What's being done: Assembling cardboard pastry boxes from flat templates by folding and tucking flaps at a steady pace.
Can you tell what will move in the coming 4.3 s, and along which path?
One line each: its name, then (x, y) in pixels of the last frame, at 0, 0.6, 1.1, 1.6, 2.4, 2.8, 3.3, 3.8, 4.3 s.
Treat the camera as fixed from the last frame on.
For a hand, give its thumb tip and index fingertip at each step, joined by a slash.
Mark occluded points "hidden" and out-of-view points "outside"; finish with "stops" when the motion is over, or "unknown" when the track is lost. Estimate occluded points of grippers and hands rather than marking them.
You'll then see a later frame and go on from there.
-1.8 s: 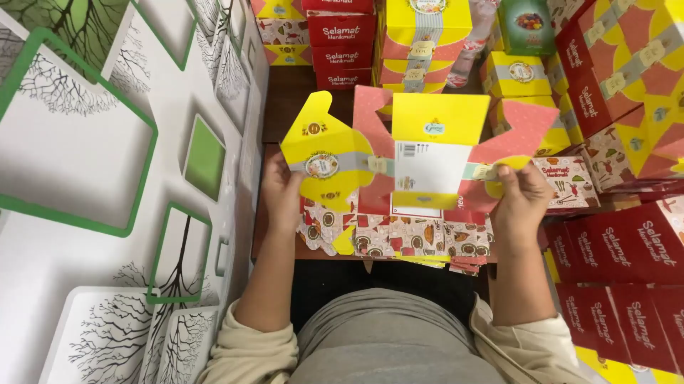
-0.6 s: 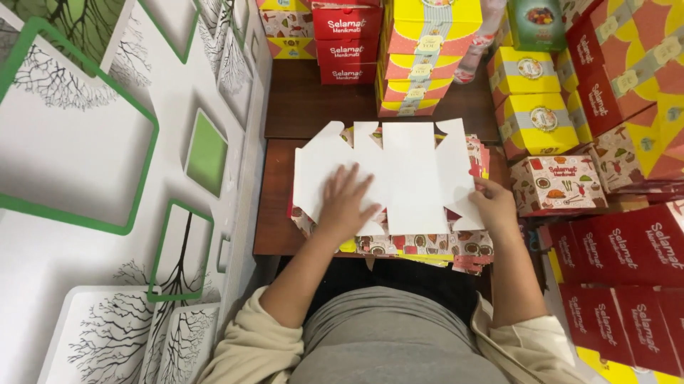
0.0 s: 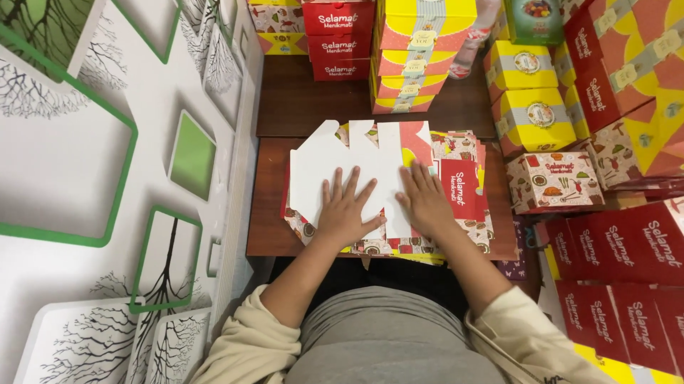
left hand: (385, 216)/(373, 181) (305, 180)/(281, 162) (335, 173)/(336, 172) (361, 190)/(350, 185) (334, 185)/(329, 183) (331, 210)/(349, 177) (336, 197)/(329, 199) (354, 228)/(365, 199) (368, 190)/(365, 188)
right hand: (397, 191)/(401, 169) (386, 177)/(391, 154) (397, 171)/(391, 159) (398, 175)/(392, 155) (417, 173)/(402, 167) (448, 186)/(435, 182) (443, 209)/(430, 186) (427, 201)/(445, 197) (440, 195)/(440, 197)

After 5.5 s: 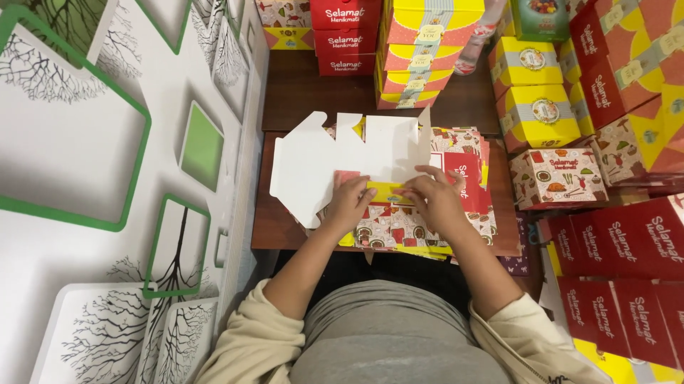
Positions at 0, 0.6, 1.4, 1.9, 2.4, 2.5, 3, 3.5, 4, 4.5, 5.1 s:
yellow and pink pastry box: (372, 163) (378, 160) (375, 159) (377, 157) (384, 151) (380, 156) (393, 165) (369, 158) (387, 154) (392, 158) (399, 156)
left hand: (374, 189)/(373, 187) (357, 204)/(361, 203) (372, 193)/(375, 190) (384, 191)/(395, 178) (376, 193)/(377, 196) (353, 188)/(356, 186) (353, 153)/(355, 125) (393, 229)/(392, 191) (364, 202)/(374, 183) (361, 199)/(360, 179) (370, 184)/(379, 178)
right hand: (402, 193)/(404, 190) (404, 188)/(406, 187) (403, 191)/(404, 194) (401, 194)/(403, 195) (414, 189)/(417, 170) (461, 170)/(457, 152) (426, 194)/(430, 190) (397, 207)/(404, 200) (428, 189)/(424, 183) (436, 190)/(434, 192) (422, 179)/(422, 180)

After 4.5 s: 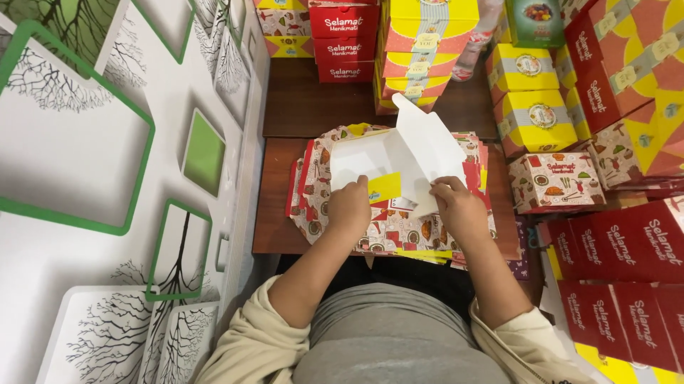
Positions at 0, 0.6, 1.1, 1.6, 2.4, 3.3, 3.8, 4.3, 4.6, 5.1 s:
yellow and pink pastry box: (393, 162) (400, 160) (401, 160) (401, 158) (400, 158) (389, 166) (390, 164) (389, 162) (390, 158) (398, 178)
left hand: (363, 203)/(362, 183) (372, 188)/(380, 182) (351, 192)/(372, 174) (364, 188)/(358, 188) (372, 190)/(368, 189) (366, 184)/(359, 173) (367, 180)/(361, 182) (333, 138)/(311, 130) (335, 144)/(338, 147) (352, 185)/(352, 166)
right hand: (437, 194)/(435, 196) (423, 183)/(423, 184) (400, 185)/(402, 176) (392, 181)/(398, 190) (389, 191)/(393, 189) (423, 189)/(423, 164) (428, 178)/(428, 174) (440, 135)/(456, 119) (449, 133)/(458, 117) (436, 182)/(444, 165)

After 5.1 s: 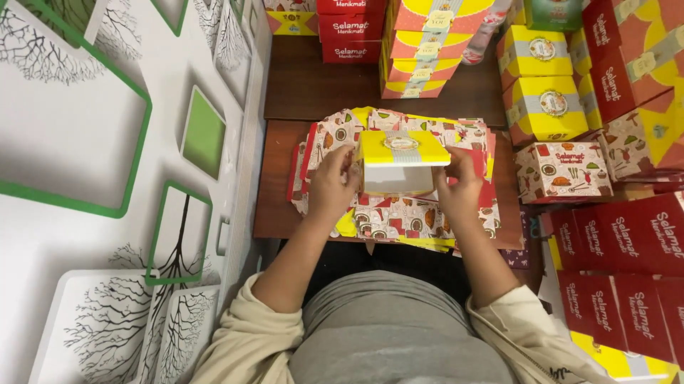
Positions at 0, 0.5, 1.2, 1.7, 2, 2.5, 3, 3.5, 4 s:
left hand: (353, 167)/(354, 146) (356, 172)/(366, 141) (354, 162)/(355, 135) (358, 179)/(363, 145) (365, 191)/(362, 149) (365, 182)/(370, 173) (360, 182)/(367, 179) stops
right hand: (439, 166)/(448, 148) (435, 169)/(436, 142) (426, 177)/(430, 147) (422, 186)/(429, 150) (413, 207)/(430, 159) (427, 184)/(431, 180) (429, 184)/(431, 183) stops

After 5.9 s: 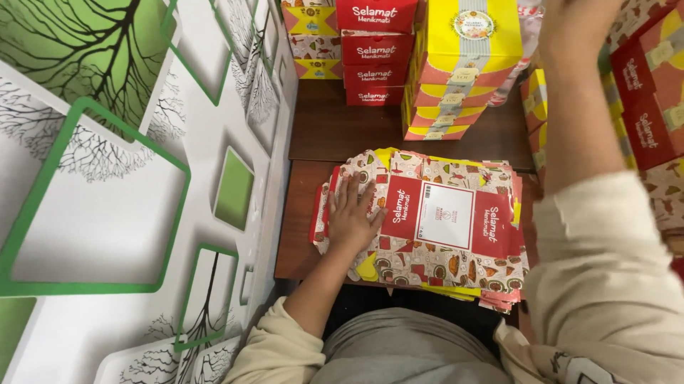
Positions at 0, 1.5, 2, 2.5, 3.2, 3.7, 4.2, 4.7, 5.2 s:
red food-patterned box template: (425, 213) (425, 213) (426, 217) (425, 219) (431, 214) (465, 201) (432, 245) (451, 194) (420, 214)
left hand: (385, 209)/(373, 183) (365, 218)/(341, 192) (364, 218)/(341, 193) (363, 218)/(328, 194) (354, 214)/(320, 182) (319, 211)/(314, 209) (327, 216)/(315, 230) (327, 212)/(313, 220) (326, 202)/(326, 188)

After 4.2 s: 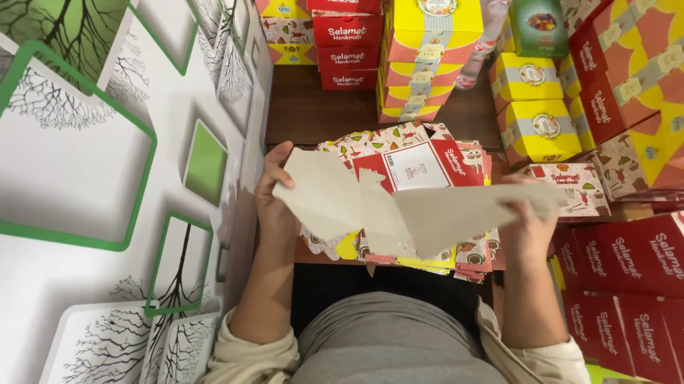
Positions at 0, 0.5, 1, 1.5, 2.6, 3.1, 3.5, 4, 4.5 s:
red food-patterned box template: (406, 208) (424, 157) (397, 185) (386, 188) (396, 184) (398, 184) (398, 183) (399, 180) (381, 179)
left hand: (301, 180)/(290, 193) (301, 177)/(287, 184) (304, 176)/(303, 163) (321, 189)/(317, 177) (383, 195)/(374, 187) (382, 194)/(373, 187) (379, 191)/(373, 186) (356, 187)/(352, 180) (332, 184)/(314, 152)
right hand: (513, 196)/(517, 190) (531, 183)/(542, 173) (501, 180)/(493, 168) (415, 203)/(410, 182) (399, 177)/(415, 157) (399, 168)/(417, 149) (417, 178)/(425, 160) (423, 178)/(421, 168) (407, 192)/(414, 168)

